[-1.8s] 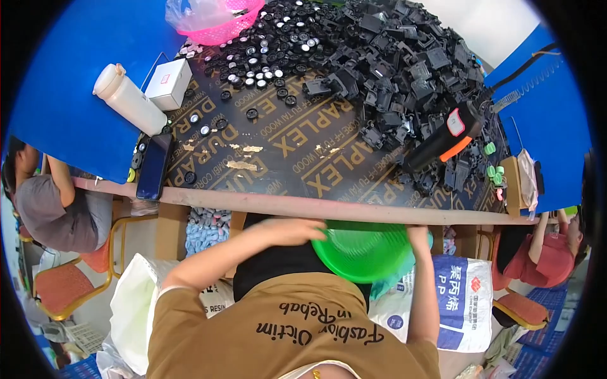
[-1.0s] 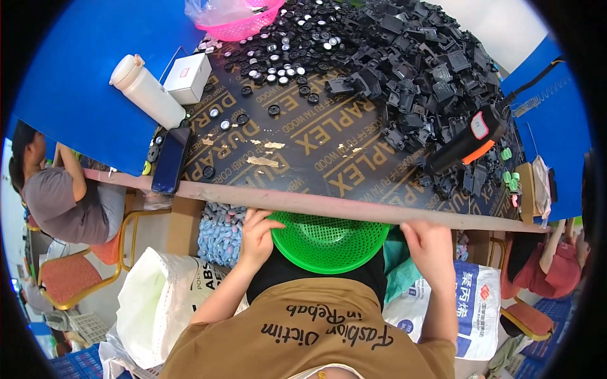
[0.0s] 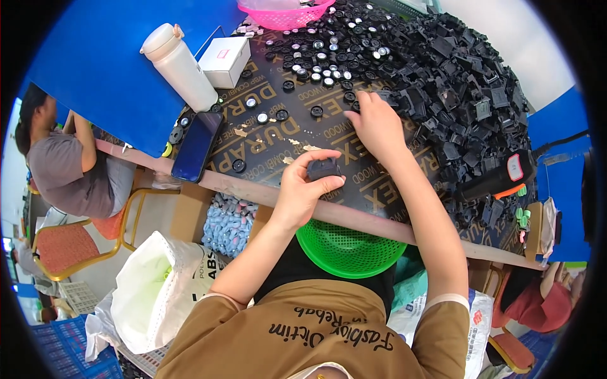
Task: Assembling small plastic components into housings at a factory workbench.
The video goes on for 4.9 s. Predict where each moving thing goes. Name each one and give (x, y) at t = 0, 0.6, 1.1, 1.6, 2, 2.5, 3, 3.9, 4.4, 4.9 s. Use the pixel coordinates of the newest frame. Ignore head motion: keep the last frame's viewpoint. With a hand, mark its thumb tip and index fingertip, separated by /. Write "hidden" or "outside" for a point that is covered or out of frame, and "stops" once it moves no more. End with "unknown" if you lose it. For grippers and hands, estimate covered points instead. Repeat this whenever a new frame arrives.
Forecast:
black plastic housing: (323, 171) (369, 209) (361, 224) (367, 242) (338, 181) (337, 185) (364, 228) (383, 265) (382, 269) hidden
small black wheel: (356, 107) (393, 214) (373, 230) hidden hidden hidden hidden hidden hidden hidden
small black wheel: hidden hidden hidden hidden hidden (353, 127) (378, 232) (396, 267) (389, 265) hidden
left hand: (340, 182)/(334, 153) (371, 221)/(382, 198) (366, 198)/(350, 213) (377, 209)/(358, 223) (344, 178)/(340, 156) (352, 193)/(340, 179) (365, 230)/(363, 215) (366, 262)/(381, 242) (364, 261)/(373, 244) (361, 279)/(365, 255)
right hand: (355, 109)/(363, 105) (389, 217)/(392, 203) (369, 237)/(375, 223) (362, 251)/(368, 230) (353, 208)/(354, 184) (359, 136)/(355, 128) (377, 237)/(381, 222) (394, 275)/(399, 256) (384, 269)/(394, 244) (419, 143)/(416, 134)

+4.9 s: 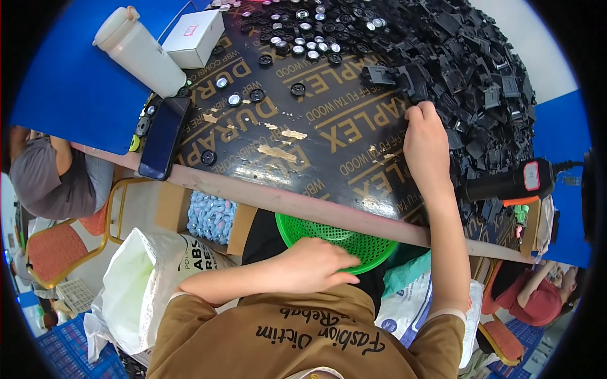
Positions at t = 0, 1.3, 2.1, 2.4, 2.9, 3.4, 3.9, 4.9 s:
black plastic housing: hidden (342, 204) (353, 235) (335, 176) (290, 187) (359, 207) (360, 218) hidden
small black wheel: (298, 90) (377, 214) (372, 248) hidden hidden hidden hidden hidden
small black wheel: (257, 96) (257, 96) (257, 96) (257, 96) (260, 90) (372, 214) (366, 216) hidden
left hand: (348, 278)/(352, 250) (334, 171)/(337, 179) (366, 227)/(356, 214) (317, 177)/(329, 146) (319, 201)/(309, 170) (361, 212)/(364, 190) (356, 219)/(364, 202) (327, 16)/(309, 7)
right hand: (415, 126)/(413, 116) (376, 211)/(369, 199) (365, 252)/(374, 221) (337, 220)/(341, 208) (270, 107)/(265, 95) (368, 221)/(374, 203) (364, 223)/(370, 193) (405, 159)/(406, 133)

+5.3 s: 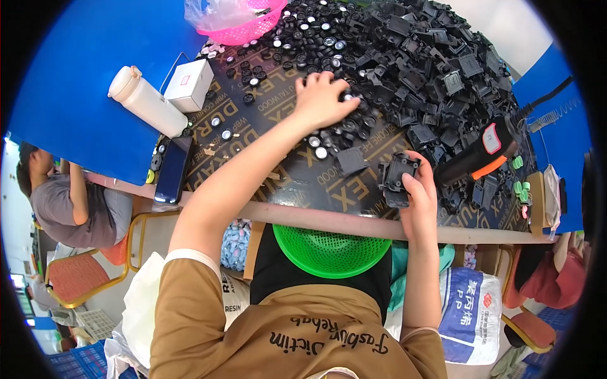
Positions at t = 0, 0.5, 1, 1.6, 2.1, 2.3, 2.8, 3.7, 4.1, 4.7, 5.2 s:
black plastic housing: (398, 179) (387, 167) (295, 172) (338, 217) (352, 247) (356, 256) (345, 249) (326, 209) (337, 221) (329, 237) hidden
small black wheel: hidden hidden hidden (357, 221) (367, 251) (366, 258) (358, 250) hidden hidden hidden hidden
small black wheel: hidden hidden hidden hidden hidden hidden hidden (376, 226) (339, 245) hidden hidden
bunch of black and silver wheels: (340, 125) (347, 150) stops
left hand: (356, 103)/(346, 87) (375, 177)/(376, 139) (305, 182)/(306, 163) (348, 242)/(353, 194) (349, 268)/(366, 222) (347, 272)/(369, 229) (342, 269)/(362, 223) (311, 177)/(341, 186) (326, 185)/(349, 188) (332, 230)/(340, 215) (352, 251)/(351, 239)
right hand: (406, 177)/(405, 153) (374, 189)/(395, 162) (382, 182)/(383, 170) (351, 232)/(365, 208) (359, 257)/(370, 235) (360, 267)/(366, 232) (361, 253)/(367, 233) (371, 232)/(376, 222) (341, 249)/(347, 239) (339, 258)/(345, 247) (363, 172)/(378, 170)

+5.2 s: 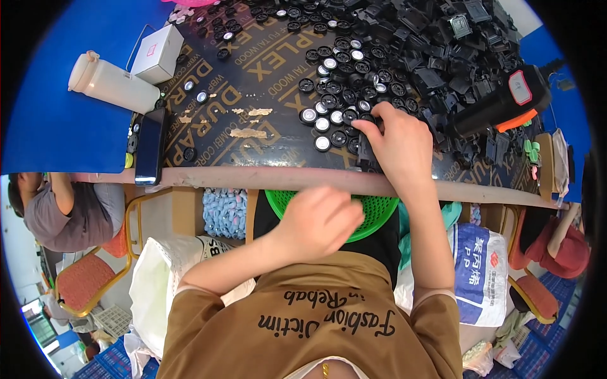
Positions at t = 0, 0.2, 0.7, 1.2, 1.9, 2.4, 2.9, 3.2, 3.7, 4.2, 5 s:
black plastic housing: (368, 152) (368, 152) (383, 151) (365, 189) (358, 225) (331, 188) (342, 189) (349, 202) (337, 230) (331, 203) (331, 203)
small black wheel: (377, 121) (382, 116) (414, 166) (402, 189) (371, 226) (343, 205) (319, 186) (325, 198) hidden hidden hidden
small black wheel: hidden hidden hidden (371, 137) (371, 137) (371, 137) (384, 181) (378, 214) hidden hidden hidden
left hand: (358, 214)/(357, 200) (377, 162)/(362, 138) (386, 171)/(373, 130) (357, 152)/(371, 168) (373, 186)/(357, 199) (352, 204)/(344, 150) (341, 205)/(352, 169) (353, 222)/(367, 179) (341, 209)/(335, 212) (335, 134)/(344, 123) (404, 138)/(412, 124)
right hand: (364, 121)/(382, 119) (377, 119)/(388, 113) (408, 173)/(414, 160) (398, 199)/(404, 174) (369, 229)/(380, 196) (345, 217)/(348, 202) (383, 183)/(383, 172) (376, 217)/(383, 199) (348, 243)/(350, 218) (362, 149)/(370, 141) (408, 182)/(419, 171)

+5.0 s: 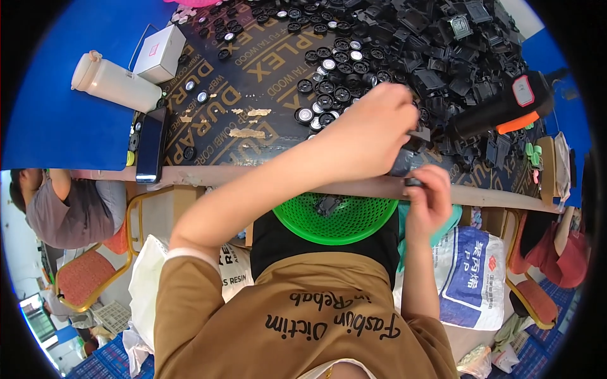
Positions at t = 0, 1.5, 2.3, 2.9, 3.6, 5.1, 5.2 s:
black plastic housing: (417, 138) (350, 172) (339, 193) (348, 226) hidden hidden hidden
small black wheel: hidden (362, 139) (363, 207) (356, 226) hidden hidden hidden
left hand: (401, 139)/(409, 125) (329, 181)/(356, 145) (346, 209)/(348, 182) (322, 220)/(340, 211) (371, 103)/(368, 97) (426, 137)/(452, 114) (426, 137)/(452, 114)
right hand: (405, 183)/(416, 173) (353, 222)/(353, 212) (361, 220)/(368, 194) (356, 226)/(353, 208) (372, 153)/(373, 135) outside/(495, 3) outside/(495, 3)

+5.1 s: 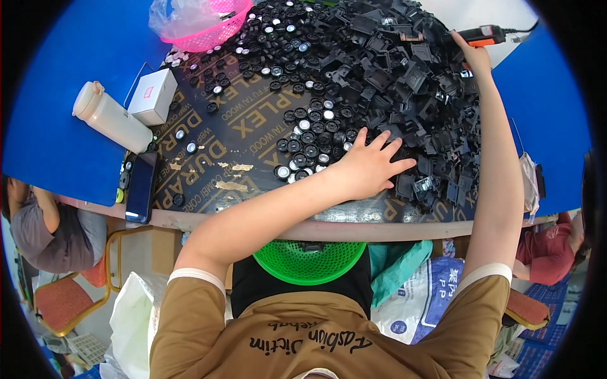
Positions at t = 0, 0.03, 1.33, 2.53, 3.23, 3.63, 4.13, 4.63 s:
black and orange electric screwdriver: (479, 37) (480, 38) (455, 74) stops
black plastic housing: hidden hidden hidden hidden hidden (299, 241) (314, 237) (329, 251)
bunch of black and silver wheels: (313, 137) (313, 137) (308, 144) (262, 161) stops
bunch of black plastic housings: (413, 109) (413, 109) (393, 125) (346, 143) (339, 148) stops
left hand: (391, 185)/(414, 161) (391, 185)/(414, 161) (302, 190)/(287, 139) (311, 193)/(316, 157) (298, 221)/(304, 199) (316, 262)/(312, 222) (310, 247)/(327, 214) (330, 248)/(334, 227)
right hand: (452, 35)/(461, 46) (452, 37)/(461, 46) (393, 146)/(388, 146) (412, 162)/(412, 154) (368, 219)/(372, 210) (331, 275)/(333, 265) (325, 286)/(324, 272) (333, 262)/(344, 239)

